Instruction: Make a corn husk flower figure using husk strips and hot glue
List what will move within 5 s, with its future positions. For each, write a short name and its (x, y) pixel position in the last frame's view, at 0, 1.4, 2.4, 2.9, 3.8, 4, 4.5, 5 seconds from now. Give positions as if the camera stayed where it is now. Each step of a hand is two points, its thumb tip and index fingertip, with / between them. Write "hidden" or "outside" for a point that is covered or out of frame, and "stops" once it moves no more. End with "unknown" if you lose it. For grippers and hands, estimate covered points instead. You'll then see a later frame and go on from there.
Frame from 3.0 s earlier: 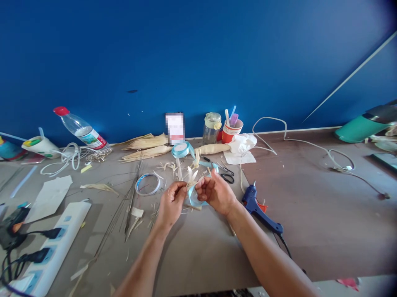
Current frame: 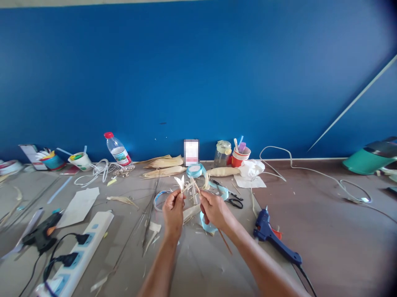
corn husk flower on wire stem: (181, 184) (197, 191) (199, 190) (199, 191) (200, 195) (204, 198) (209, 202) (213, 205)
wooden stick: (212, 216) (219, 215) hidden hidden (223, 210) hidden hidden hidden
left hand: (182, 194)/(183, 192) (190, 198)/(193, 197) (190, 199)/(194, 198) (189, 198)/(193, 197) (201, 204)/(200, 207) (204, 206)/(202, 209) (208, 209)/(204, 214) (211, 213)/(207, 217)
right hand: (200, 198)/(195, 200) (199, 189)/(197, 202) (202, 191)/(205, 201) (205, 189)/(207, 199) (204, 191)/(207, 203) (206, 194)/(212, 205) (211, 195)/(217, 207) (214, 209)/(222, 215)

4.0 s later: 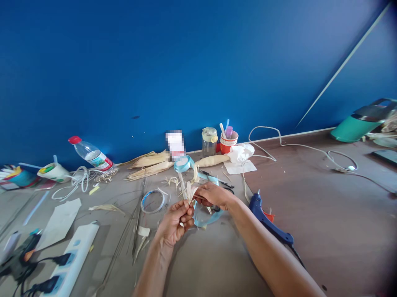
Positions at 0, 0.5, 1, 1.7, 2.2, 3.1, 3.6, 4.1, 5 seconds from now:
corn husk flower on wire stem: (189, 196) (195, 199) (199, 203) (201, 211) (203, 214) (180, 191) (185, 195) (190, 201) (175, 190)
wooden stick: hidden hidden hidden hidden hidden (196, 210) hidden hidden (216, 218)
left hand: (190, 205)/(189, 208) (194, 208)/(191, 213) (197, 212)/(194, 215) (198, 214)/(196, 217) (197, 219)/(197, 222) (178, 199)/(180, 199) (183, 201)/(185, 203) (186, 205)/(188, 209) (175, 199)/(176, 200)
right hand: (192, 192)/(199, 202) (196, 192)/(205, 203) (200, 207)/(210, 211) (195, 203)/(210, 210) (200, 201)/(214, 211) (189, 194)/(188, 201) (187, 192)/(193, 202) (188, 197)/(200, 207) (202, 190)/(198, 191)

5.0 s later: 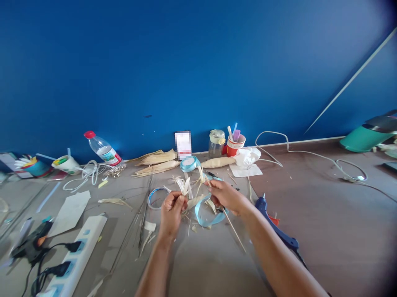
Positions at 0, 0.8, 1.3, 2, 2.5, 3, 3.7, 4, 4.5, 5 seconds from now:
corn husk flower on wire stem: (184, 187) (193, 189) (185, 186) (210, 203) (214, 213) (184, 185) (180, 185) (179, 186) (183, 186) (179, 184)
blue hot glue gun: (266, 216) (266, 216) (266, 216) (266, 216) (266, 216) (266, 216) (266, 216) (263, 223) (280, 220) (219, 200)
narrow corn husk strip: hidden hidden hidden hidden hidden hidden hidden hidden (265, 193) (209, 197)
left hand: (184, 196)/(184, 197) (192, 196)/(193, 198) (186, 193)/(185, 195) (205, 205)/(204, 209) (211, 214)/(209, 218) (187, 193)/(185, 195) (185, 192)/(183, 193) (184, 193)/(182, 193) (185, 193)/(184, 195) (182, 192)/(181, 193)
right hand: (209, 189)/(205, 190) (205, 190)/(197, 188) (200, 197)/(195, 198) (207, 187)/(205, 190) (204, 198)/(208, 201) (210, 180)/(207, 185) (272, 219)/(269, 208) (271, 230)/(264, 216) (279, 224)/(261, 212) (224, 212)/(220, 208)

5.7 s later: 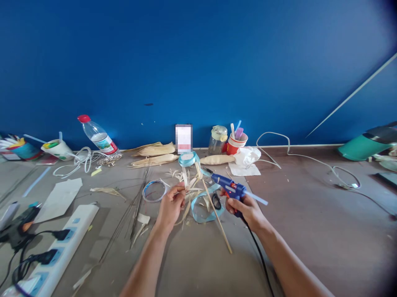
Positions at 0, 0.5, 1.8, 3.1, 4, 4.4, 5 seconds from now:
blue hot glue gun: (231, 189) (224, 202) (213, 205) (213, 206) (216, 208) (251, 199) (259, 210)
right hand: (227, 199)/(222, 195) (220, 218)/(214, 211) (211, 219)/(209, 215) (211, 215)/(217, 227) (218, 221)/(212, 209) (253, 210)/(252, 197) (256, 201)/(251, 195)

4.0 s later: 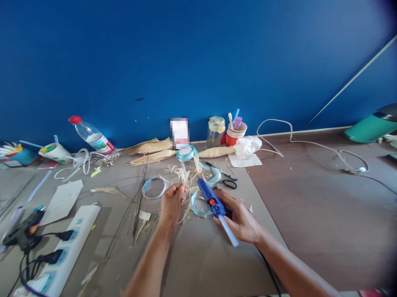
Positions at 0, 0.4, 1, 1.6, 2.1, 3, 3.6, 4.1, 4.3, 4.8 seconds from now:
corn husk flower on wire stem: (184, 177) (183, 178) (187, 179) (190, 179) (190, 179) (192, 180) (191, 180) (191, 180) (190, 179) (187, 179)
blue hot glue gun: (213, 202) (251, 190) (259, 201) stops
left hand: (186, 186)/(187, 187) (185, 185)/(186, 187) (188, 186)/(189, 187) (191, 188)/(191, 188) (191, 188)/(189, 188) (191, 189)/(188, 190) (192, 190)/(189, 189) (193, 190)/(189, 189) (192, 189)/(189, 188) (188, 187)/(187, 186)
right hand: (216, 215)/(211, 204) (254, 202)/(252, 188) (256, 193)/(251, 186) (193, 183)/(196, 184) (194, 182)/(198, 183) (195, 185)/(197, 184) (194, 186)/(197, 186) (194, 186)/(196, 186) (194, 186)/(195, 186) (188, 189)/(189, 188)

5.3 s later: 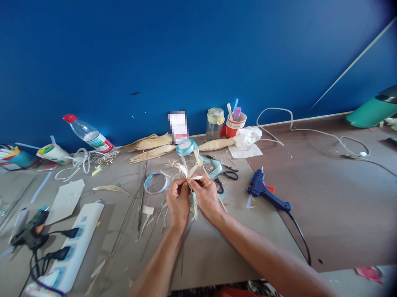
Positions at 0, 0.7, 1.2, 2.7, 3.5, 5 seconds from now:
corn husk flower on wire stem: (187, 173) (182, 170) (174, 169) (154, 166) (164, 167) (170, 173)
left hand: (188, 182)/(189, 181) (187, 179)/(183, 177) (181, 179)/(177, 178) (162, 179)/(161, 178) (167, 179)/(168, 178) (172, 179)/(170, 188)
right hand: (189, 181)/(190, 182) (188, 180)/(189, 177) (185, 194)/(182, 194) (206, 176)/(199, 177) (189, 181)/(188, 184) (206, 184)/(199, 191)

